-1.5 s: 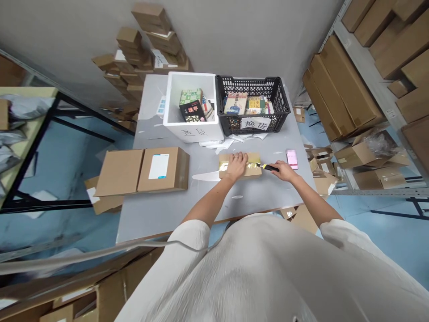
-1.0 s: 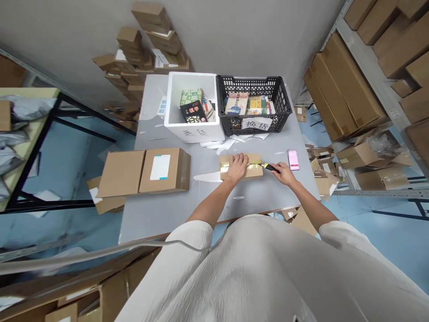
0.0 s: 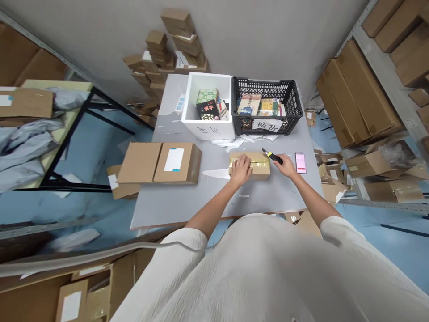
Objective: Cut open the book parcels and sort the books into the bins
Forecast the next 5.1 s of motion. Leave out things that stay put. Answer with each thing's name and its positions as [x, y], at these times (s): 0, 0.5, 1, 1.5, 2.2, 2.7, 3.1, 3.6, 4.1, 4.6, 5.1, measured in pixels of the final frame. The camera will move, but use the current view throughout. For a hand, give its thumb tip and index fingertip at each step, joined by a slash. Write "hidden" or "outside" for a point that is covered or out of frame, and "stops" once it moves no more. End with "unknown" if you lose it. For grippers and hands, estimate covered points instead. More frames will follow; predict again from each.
small taped cardboard parcel: [249, 165] [248, 165] [252, 167] [252, 166] [248, 169] [246, 172] stops
black and yellow utility knife: [273, 157] [260, 157] [263, 169] [271, 156] [270, 162] [277, 168] [278, 169] [272, 169] [277, 174] [281, 170] [281, 173]
left hand: [250, 167]/[251, 161] [242, 172]/[244, 171] [248, 167]/[250, 164] [258, 175]/[258, 161] [254, 180]/[259, 167] [258, 182]/[262, 172] [256, 182]/[261, 172] [257, 184]/[261, 173] [256, 183]/[262, 173] [257, 172]/[261, 164] [256, 170]/[261, 168]
right hand: [272, 160]/[273, 156] [260, 161]/[261, 158] [262, 172]/[262, 171] [269, 158]/[270, 158] [267, 162]/[269, 164] [276, 167]/[278, 172] [281, 171]/[280, 171] [276, 168]/[273, 166] [279, 176]/[278, 176] [281, 172]/[282, 172] [281, 175]/[278, 172]

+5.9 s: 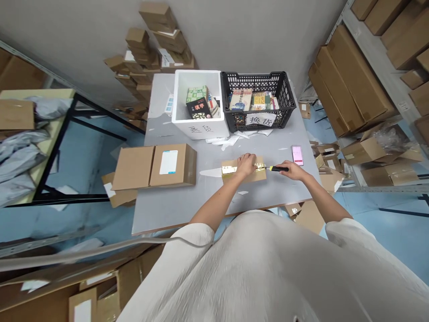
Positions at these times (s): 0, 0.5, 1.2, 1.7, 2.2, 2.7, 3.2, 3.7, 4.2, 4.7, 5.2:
black and yellow utility knife: [277, 169] [277, 170] [276, 170] [274, 170] [275, 170] [277, 168] [281, 168] [273, 172] [274, 170] [273, 164] [265, 162]
left hand: [254, 166]/[256, 160] [255, 166]/[256, 162] [255, 166]/[256, 162] [253, 165]/[258, 162] [253, 165]/[258, 162] [254, 165]/[258, 161] [252, 169]/[255, 160] [253, 168]/[256, 158] [252, 168]/[255, 160] [246, 181]/[245, 166] [236, 181]/[233, 167]
right hand: [279, 173]/[274, 167] [280, 173]/[274, 167] [279, 173]/[274, 167] [278, 174]/[274, 168] [278, 173]/[274, 167] [280, 171]/[275, 165] [284, 171]/[279, 166] [276, 175]/[272, 169] [276, 173]/[273, 166] [272, 169]/[273, 165] [264, 167]/[266, 163]

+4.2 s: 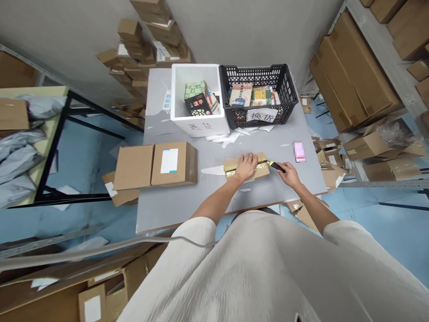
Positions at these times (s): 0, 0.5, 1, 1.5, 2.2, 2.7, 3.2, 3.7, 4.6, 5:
small taped cardboard parcel: [247, 167] [248, 169] [246, 165] [249, 169] [252, 172] [254, 177] [252, 164] [249, 158] stops
black and yellow utility knife: [276, 166] [275, 161] [267, 159] [270, 156] [272, 161] [274, 158] [274, 151] [266, 151] [248, 159] [247, 159]
left hand: [254, 165]/[256, 157] [248, 178]/[247, 163] [238, 178]/[234, 164] [237, 173]/[235, 163] [243, 187]/[238, 170] [240, 185]/[238, 170] [237, 158]/[234, 153] [236, 170]/[242, 167] [237, 177]/[244, 171] [237, 177]/[244, 171]
right hand: [278, 170]/[275, 163] [274, 166]/[275, 162] [266, 164]/[268, 160] [269, 161]/[271, 158] [271, 167]/[273, 164] [273, 163]/[275, 161] [271, 157]/[273, 152] [263, 155]/[264, 151] [248, 159]/[248, 160] [247, 159]/[249, 161]

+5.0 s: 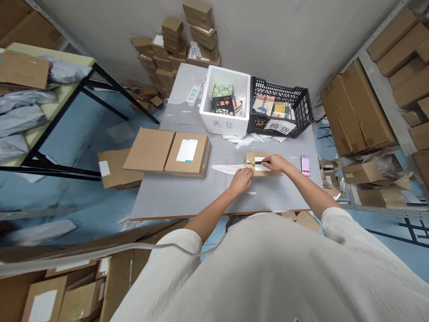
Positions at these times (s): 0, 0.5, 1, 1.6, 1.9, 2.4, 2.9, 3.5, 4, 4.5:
black and yellow utility knife: [262, 163] [262, 163] [263, 163] [273, 164] [289, 164] [296, 164] [292, 165] [286, 164] [288, 169] [293, 168]
left hand: [248, 178]/[255, 174] [249, 178]/[255, 175] [249, 179]/[256, 173] [252, 175]/[255, 169] [252, 174]/[254, 169] [261, 175]/[265, 165] [266, 176]/[267, 166] [265, 177]/[267, 166] [265, 177]/[268, 166] [268, 166]/[270, 159]
right hand: [263, 163]/[262, 165] [262, 164]/[262, 166] [264, 164]/[263, 165] [277, 164]/[275, 167] [289, 165]/[287, 165] [301, 165]/[298, 167] [295, 166]/[294, 168] [291, 164]/[287, 164] [291, 171]/[287, 173] [295, 170]/[294, 171]

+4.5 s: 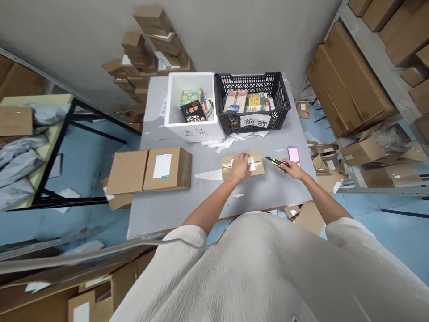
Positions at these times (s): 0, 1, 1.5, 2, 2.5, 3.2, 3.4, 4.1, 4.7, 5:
black and yellow utility knife: [276, 163] [272, 162] [268, 154] [249, 153] [253, 164] [252, 149] [256, 152] [265, 161] [266, 164] [261, 163]
left hand: [248, 165]/[251, 157] [247, 164]/[250, 152] [248, 166]/[248, 156] [237, 175]/[240, 168] [235, 169]/[235, 164] [255, 180]/[251, 161] [245, 181]/[250, 162] [244, 178]/[247, 166] stops
right hand: [278, 165]/[279, 166] [277, 164]/[274, 159] [270, 159]/[269, 152] [252, 158]/[251, 153] [253, 171]/[255, 166] [252, 154]/[254, 151] [256, 157]/[258, 154] [265, 164]/[265, 166] [271, 163]/[269, 163] [266, 162]/[264, 161]

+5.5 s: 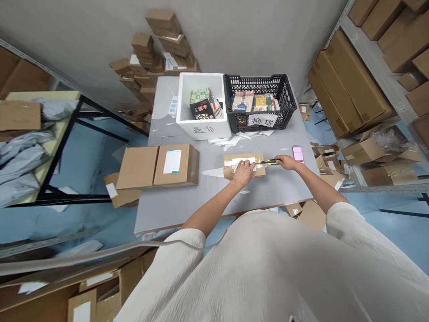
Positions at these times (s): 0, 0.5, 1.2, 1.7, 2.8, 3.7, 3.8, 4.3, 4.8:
black and yellow utility knife: [271, 162] [272, 165] [275, 167] [278, 164] [275, 166] [283, 161] [282, 162] [280, 163] [275, 162]
left hand: [251, 177]/[254, 166] [251, 177]/[254, 166] [253, 173]/[254, 161] [253, 161]/[253, 157] [254, 164]/[257, 156] [250, 166]/[251, 160] [247, 167]/[248, 161] [238, 171]/[238, 165] [227, 167]/[224, 161]
right hand: [274, 162]/[272, 162] [276, 167]/[274, 169] [273, 168]/[276, 170] [278, 166]/[278, 166] [274, 169]/[273, 165] [282, 165]/[284, 164] [282, 166]/[283, 165] [279, 168]/[281, 165] [268, 157]/[267, 154]

